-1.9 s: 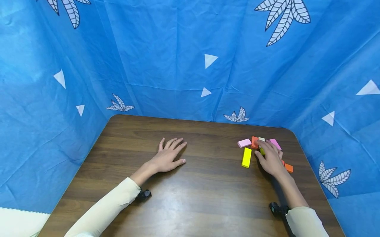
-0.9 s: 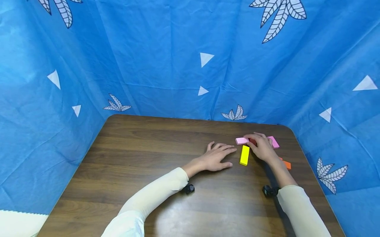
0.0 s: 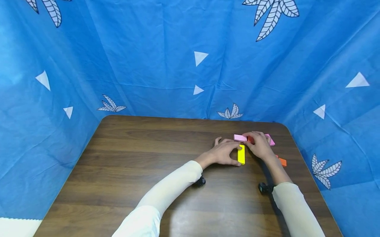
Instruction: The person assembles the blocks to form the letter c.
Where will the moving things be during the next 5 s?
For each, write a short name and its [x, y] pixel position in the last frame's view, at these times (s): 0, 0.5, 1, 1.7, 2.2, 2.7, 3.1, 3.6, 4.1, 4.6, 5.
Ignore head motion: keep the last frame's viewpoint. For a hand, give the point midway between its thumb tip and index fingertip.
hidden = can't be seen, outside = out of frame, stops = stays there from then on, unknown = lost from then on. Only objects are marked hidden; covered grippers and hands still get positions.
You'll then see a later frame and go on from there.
yellow block: [241, 155] [240, 155] [236, 154] [215, 150] [192, 151] [175, 146] [164, 144] stops
light pink block: [240, 138] [240, 138] [240, 136] [229, 136] [223, 136] [217, 135] [214, 135] [214, 133] [210, 133] [203, 134] [197, 133]
left hand: [242, 158] [240, 158] [237, 156] [215, 152] [192, 153] [174, 148] [163, 145] [160, 147] stops
right hand: [245, 139] [245, 139] [244, 137] [234, 136] [227, 136] [220, 135] [218, 134] [218, 132] [213, 133] [206, 133] [201, 132]

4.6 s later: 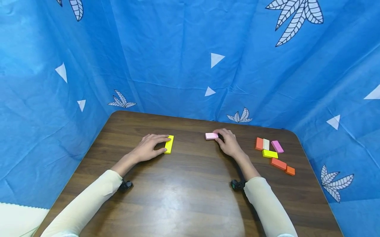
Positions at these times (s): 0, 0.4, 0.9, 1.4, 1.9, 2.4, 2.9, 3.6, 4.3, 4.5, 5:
light pink block: [211, 136] [206, 135] [201, 134] [198, 133] [192, 132] [187, 132] [181, 133] stops
right hand: [215, 136] [209, 134] [204, 133] [200, 133] [194, 131] [189, 131] [183, 131] [180, 131] [180, 130] [181, 129] [201, 132]

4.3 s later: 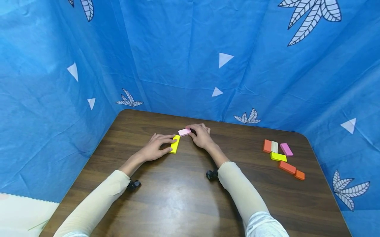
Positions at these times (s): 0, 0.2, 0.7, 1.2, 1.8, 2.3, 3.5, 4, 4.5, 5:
orange block: [267, 145] [267, 145] [267, 145] [267, 145] [268, 145] [265, 145] [264, 144] [262, 143] [260, 142] [255, 141]
right hand: [186, 130] [187, 129] [207, 133] [244, 137] [269, 146] [269, 147] [269, 146] [266, 145] [263, 144] [259, 142]

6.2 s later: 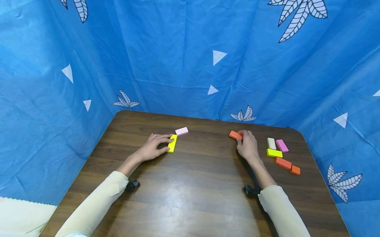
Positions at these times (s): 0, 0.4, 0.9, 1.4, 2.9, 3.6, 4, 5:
orange block: [236, 136] [231, 135] [224, 134] [219, 133] [207, 131] [201, 130] [198, 130] [194, 129]
right hand: [240, 137] [235, 136] [227, 135] [222, 134] [209, 131] [203, 131] [200, 130] [196, 130]

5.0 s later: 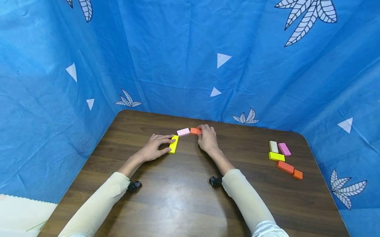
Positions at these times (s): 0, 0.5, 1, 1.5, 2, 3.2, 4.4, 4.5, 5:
cream block: [274, 146] [274, 146] [274, 146] [274, 146] [274, 147] [271, 146] [265, 143] [264, 143] [258, 142]
right hand: [198, 132] [200, 131] [232, 134] [262, 145] [275, 150] [276, 151] [271, 147] [270, 147] [265, 145]

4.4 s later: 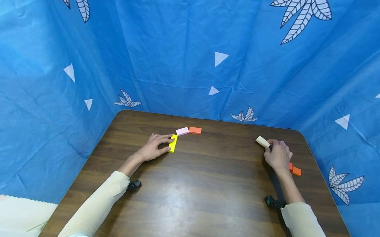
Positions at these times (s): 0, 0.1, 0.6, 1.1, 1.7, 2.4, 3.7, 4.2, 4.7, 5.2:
cream block: [263, 142] [263, 141] [257, 140] [250, 140] [243, 140] [236, 138] [226, 136] [220, 135] [216, 134] [211, 133]
right hand: [269, 146] [269, 145] [263, 143] [256, 143] [249, 142] [241, 141] [231, 138] [224, 137] [221, 136] [215, 135]

